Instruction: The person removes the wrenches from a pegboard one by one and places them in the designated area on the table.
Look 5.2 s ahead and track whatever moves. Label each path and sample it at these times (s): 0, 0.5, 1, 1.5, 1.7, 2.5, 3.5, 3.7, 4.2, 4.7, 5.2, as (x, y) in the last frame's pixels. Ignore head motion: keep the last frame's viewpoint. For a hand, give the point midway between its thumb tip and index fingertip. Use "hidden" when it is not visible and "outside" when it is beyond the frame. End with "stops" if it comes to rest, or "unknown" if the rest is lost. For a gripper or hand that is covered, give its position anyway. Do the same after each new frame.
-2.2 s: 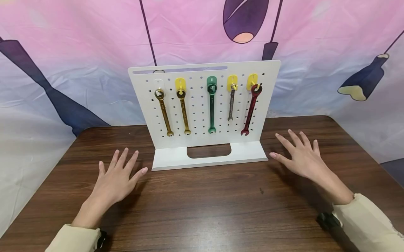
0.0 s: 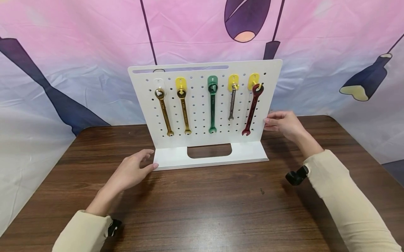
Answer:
gold ratchet wrench: (165, 113) (165, 113) (165, 113) (165, 113) (165, 113) (165, 115) (163, 123) (163, 124) (163, 123) (167, 127) (178, 143)
left hand: (150, 157) (152, 149) (154, 136) (158, 120) (158, 115) (157, 107) (155, 107) (154, 107) (154, 105) (159, 109) (169, 128)

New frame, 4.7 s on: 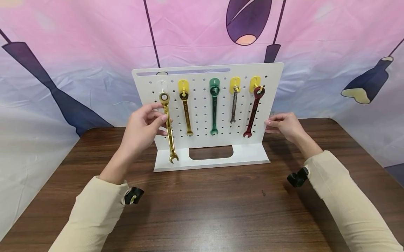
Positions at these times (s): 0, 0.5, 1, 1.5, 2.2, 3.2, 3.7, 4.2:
gold ratchet wrench: (169, 128) (180, 144) (193, 157) (206, 167) (223, 176) (237, 192) (237, 195) (237, 196)
left hand: (162, 111) (171, 129) (184, 143) (197, 153) (215, 161) (228, 176) (228, 180) (228, 180)

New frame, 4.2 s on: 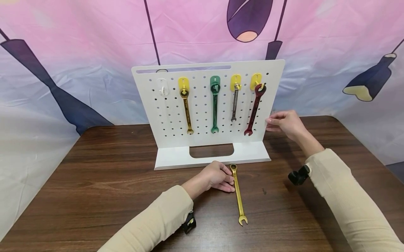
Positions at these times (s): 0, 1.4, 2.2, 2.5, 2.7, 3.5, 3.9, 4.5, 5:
gold ratchet wrench: (187, 111) (187, 111) (187, 111) (187, 111) (187, 111) (187, 116) (187, 119) (189, 121) (191, 121)
left hand: (228, 178) (211, 153) (183, 129) (178, 120) (178, 115) (181, 109) stops

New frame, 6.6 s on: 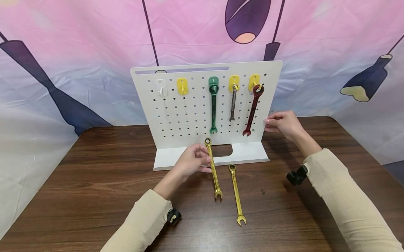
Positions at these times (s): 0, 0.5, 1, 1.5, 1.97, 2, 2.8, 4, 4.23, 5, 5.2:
gold ratchet wrench: (213, 169) (217, 175) (218, 187) (219, 193) stops
left hand: (206, 157) (210, 164) (212, 175) (212, 181) (211, 183) (211, 183) (209, 180) (204, 146) (203, 138) (204, 116) (205, 112)

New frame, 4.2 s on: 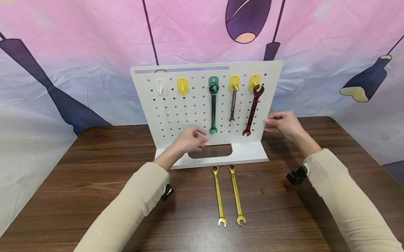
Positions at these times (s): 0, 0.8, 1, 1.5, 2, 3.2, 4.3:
green ratchet wrench: (213, 109) (213, 109) (213, 109) (214, 110) (215, 113) (217, 119) (218, 120)
left hand: (202, 138) (203, 116) (205, 112) (208, 106) (209, 109) (212, 113) (212, 111)

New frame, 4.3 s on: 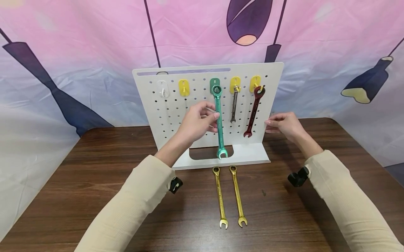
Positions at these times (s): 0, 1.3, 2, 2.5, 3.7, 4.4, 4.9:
green ratchet wrench: (219, 122) (218, 139) (210, 158) (208, 169) (206, 187) (205, 196) (203, 201)
left hand: (214, 112) (212, 130) (204, 149) (202, 159) (198, 177) (198, 186) (196, 190)

